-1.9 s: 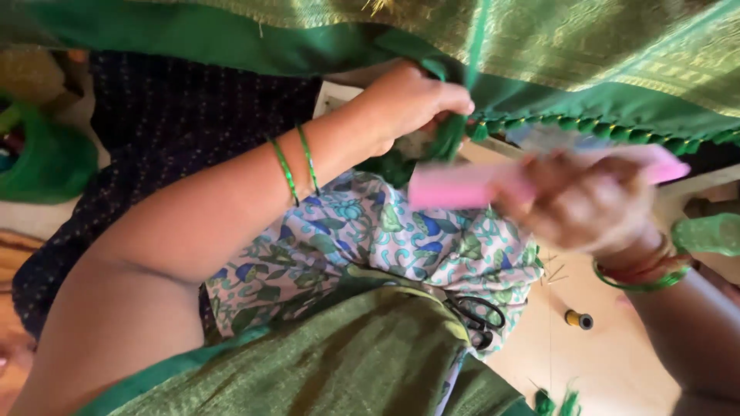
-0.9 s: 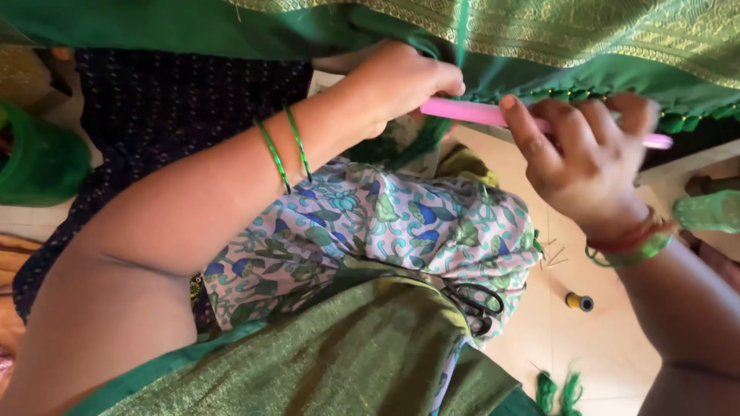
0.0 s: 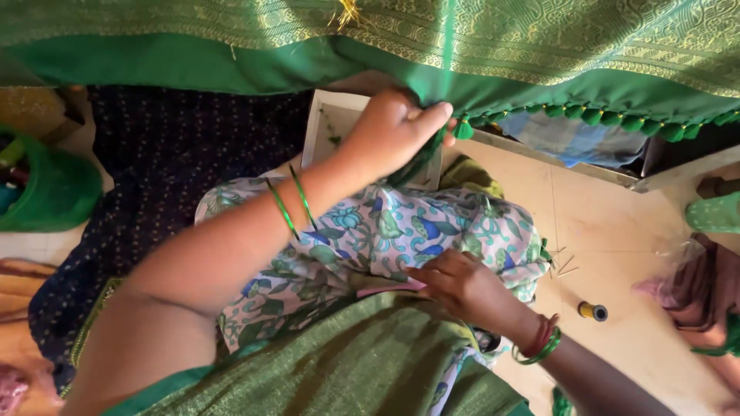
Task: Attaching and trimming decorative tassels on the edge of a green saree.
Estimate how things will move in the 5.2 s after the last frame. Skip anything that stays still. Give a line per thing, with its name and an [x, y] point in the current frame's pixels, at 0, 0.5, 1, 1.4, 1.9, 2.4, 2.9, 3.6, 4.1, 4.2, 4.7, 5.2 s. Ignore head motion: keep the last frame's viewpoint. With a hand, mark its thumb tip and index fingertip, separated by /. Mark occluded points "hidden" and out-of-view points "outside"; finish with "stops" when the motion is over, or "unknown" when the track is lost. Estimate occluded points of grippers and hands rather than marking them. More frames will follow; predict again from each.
pink comb: [399, 285] [419, 291] stops
black-handled scissors: [486, 340] [486, 340] [486, 340] [467, 312] [523, 351] [562, 232] [557, 206] [549, 210] [548, 212] [542, 211] [508, 273] [485, 330]
green saree with gold border: [445, 49] [446, 48] [436, 65] [454, 98] [454, 91] [454, 91] [452, 89] [453, 88] [455, 90] [454, 90] [451, 85] [434, 72]
green thread tassel: [428, 153] [449, 145] [435, 162] [423, 163] [442, 143] [437, 155] [436, 156] [445, 151] [451, 145] [451, 146] [443, 144] [462, 145]
left hand: [447, 116]/[449, 125] [438, 158]/[443, 166] [456, 120]/[458, 118] [458, 120]/[457, 117] [447, 124]/[425, 114] [448, 143]/[421, 131] [449, 142]/[431, 144] [453, 137]/[439, 135] [457, 129]/[441, 127] [456, 128]/[447, 122] [454, 125]/[442, 116] [434, 128]/[433, 139]
right hand: [441, 285]/[414, 262] [473, 111]/[443, 121] [444, 195]/[453, 178] [479, 350]/[458, 316] [539, 383]/[539, 373] [591, 285]/[587, 261] [587, 265]/[592, 240] [562, 267]/[582, 246] [555, 269]/[577, 250] [553, 266]/[575, 252] [525, 307]/[529, 290] [477, 278]/[465, 262]

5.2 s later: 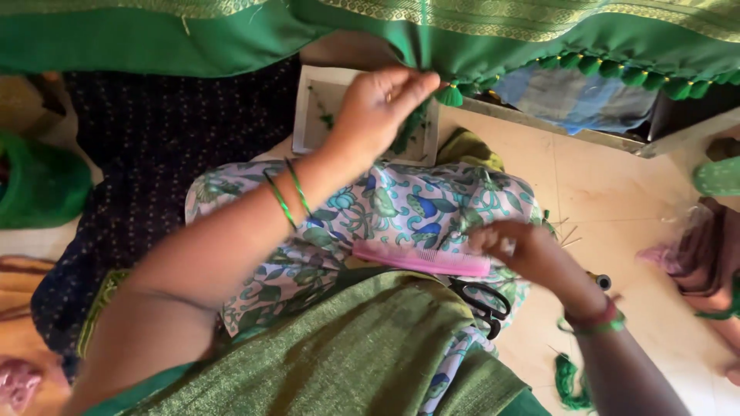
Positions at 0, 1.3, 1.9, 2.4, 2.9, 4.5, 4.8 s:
pink comb: [421, 259] [421, 259] [421, 259] [421, 259] [421, 259] [381, 252] [435, 201]
green saree with gold border: [434, 29] [437, 25] [436, 33] [444, 37] [436, 35] hidden [500, 77]
long green thread bundle: [412, 125] [415, 159] [452, 149] [473, 159] [420, 158] hidden [406, 139]
left hand: [435, 93]/[434, 106] [449, 98]/[440, 121] [453, 95]/[451, 90] [430, 123]/[449, 110] [435, 109]/[450, 116] unknown
right hand: [484, 254]/[472, 238] [446, 129]/[418, 139] [459, 154]/[439, 168] [489, 123]/[464, 143] [424, 163]/[411, 179] [420, 270]/[405, 249] [453, 209]/[433, 196]

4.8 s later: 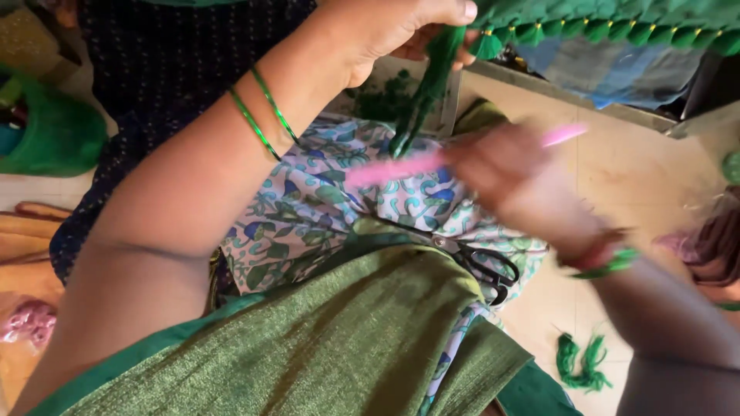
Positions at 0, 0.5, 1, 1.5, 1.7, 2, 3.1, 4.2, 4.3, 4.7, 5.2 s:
pink comb: [457, 157] [566, 52] [525, 115] [434, 226] stops
green saree with gold border: [543, 12] outside outside outside outside outside outside outside outside outside outside
long green thread bundle: [428, 87] [423, 96] [428, 74] [441, 104] [452, 84] [445, 120] [456, 131] [435, 141] [438, 143] [433, 139] [429, 133]
thin gold thread strand: hidden hidden hidden hidden hidden hidden hidden outside outside [491, 15] [460, 27]
left hand: [467, 8]/[469, 23] [456, 20]/[453, 36] [456, 19]/[455, 42] [468, 62]/[472, 68] [464, 68]/[465, 61] [498, 74]/[480, 48] [488, 64]/[496, 81] [466, 65]/[458, 72] [465, 65]/[455, 73] [479, 58]/[478, 69] [447, 45]/[458, 48]
right hand: [475, 168]/[454, 151] [528, 84]/[513, 62] [509, 127]/[485, 111] [468, 177]/[466, 155] [505, 19]/[466, 20] [508, 55]/[484, 71] [498, 94]/[477, 106] outside outside [490, 36]/[489, 41] [671, 142]/[656, 141]

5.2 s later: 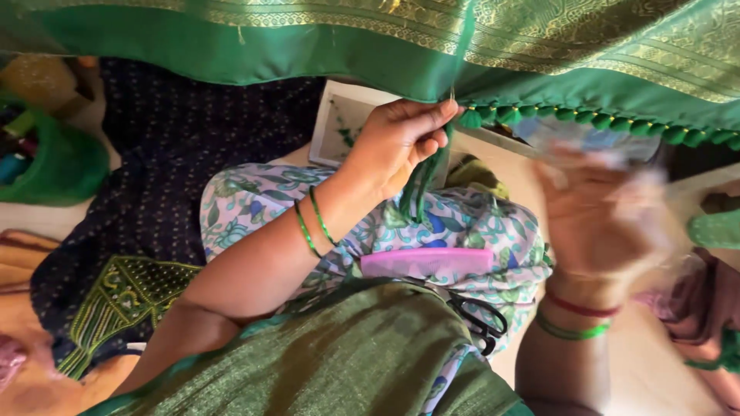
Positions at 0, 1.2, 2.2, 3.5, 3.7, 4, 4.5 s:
green saree with gold border: [451, 46] [460, 50] [459, 33] [381, 22] [453, 26] [456, 40] [378, 24]
long green thread bundle: [423, 179] [416, 185] [409, 153] [419, 115] [409, 146] [410, 150] [402, 120]
thin gold thread strand: [453, 95] [461, 128] hidden hidden hidden [457, 126] [455, 124]
left hand: [442, 107]/[451, 111] [463, 110]/[468, 118] [457, 107]/[462, 108] [436, 118]/[433, 107] [433, 118]/[440, 117] [433, 120]/[440, 114] [428, 119]/[425, 111]
right hand: [622, 200]/[611, 198] [442, 182]/[468, 132] [423, 153]/[447, 116] [440, 73]/[439, 67] [451, 118]/[451, 95] [488, 135]/[475, 128] [424, 74]/[416, 75]

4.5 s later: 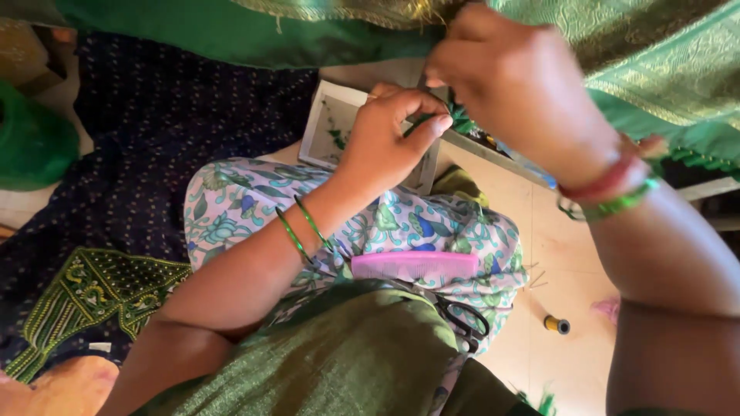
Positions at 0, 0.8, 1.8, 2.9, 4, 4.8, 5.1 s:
green saree with gold border: [405, 25] [481, 42] [491, 46] [486, 49] [483, 43] [487, 46] [495, 46]
long green thread bundle: [419, 122] [425, 149] [439, 149] [440, 152] [443, 144] [445, 130] [456, 152]
thin gold thread strand: [469, 131] [467, 127] [476, 118] [469, 116] [466, 110] hidden hidden
left hand: [445, 123]/[442, 115] [446, 124]/[450, 116] [467, 124]/[468, 116] [463, 124]/[444, 118] [457, 110]/[451, 109] [470, 130]/[470, 121] [466, 126]/[462, 122]
right hand: [450, 78]/[443, 78] [500, 136]/[489, 136] [489, 120]/[488, 118] [478, 113]/[477, 116] [477, 114]/[483, 114] [504, 116]/[497, 107] [495, 118]/[494, 99]

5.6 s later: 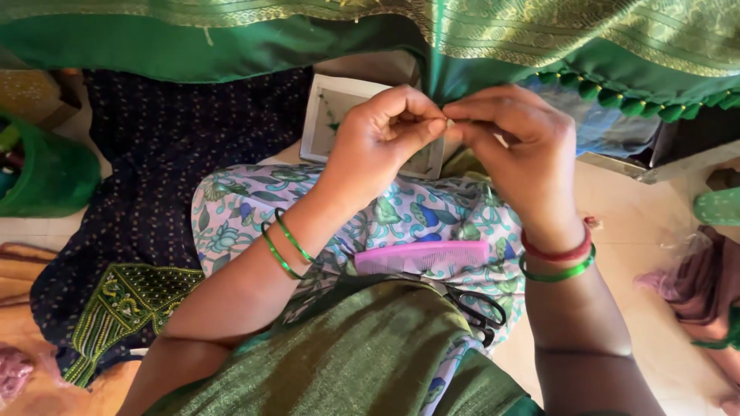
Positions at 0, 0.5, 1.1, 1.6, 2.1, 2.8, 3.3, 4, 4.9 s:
green saree with gold border: [439, 35] [438, 40] [434, 41] [439, 45] [432, 42] [436, 39] [427, 36] [444, 37] [465, 37]
long green thread bundle: [435, 125] [430, 141] stops
thin gold thread strand: [449, 120] [434, 111] [439, 116] [443, 121] [439, 116] [433, 110] [450, 125] hidden [453, 120]
left hand: [437, 129]/[433, 126] [426, 128]/[421, 125] [424, 130]/[425, 122] [429, 147]/[429, 141] [431, 128]/[436, 115] [415, 96]/[401, 98] [434, 127]/[435, 118] [427, 125]/[421, 120] [433, 102]/[427, 106]
right hand: [452, 130]/[454, 110] [450, 116]/[456, 94] [459, 113]/[453, 111] [468, 92]/[471, 89] [459, 123]/[460, 120] [478, 128]/[445, 117] [460, 139]/[457, 130] [451, 131]/[439, 110] [477, 119]/[493, 121]

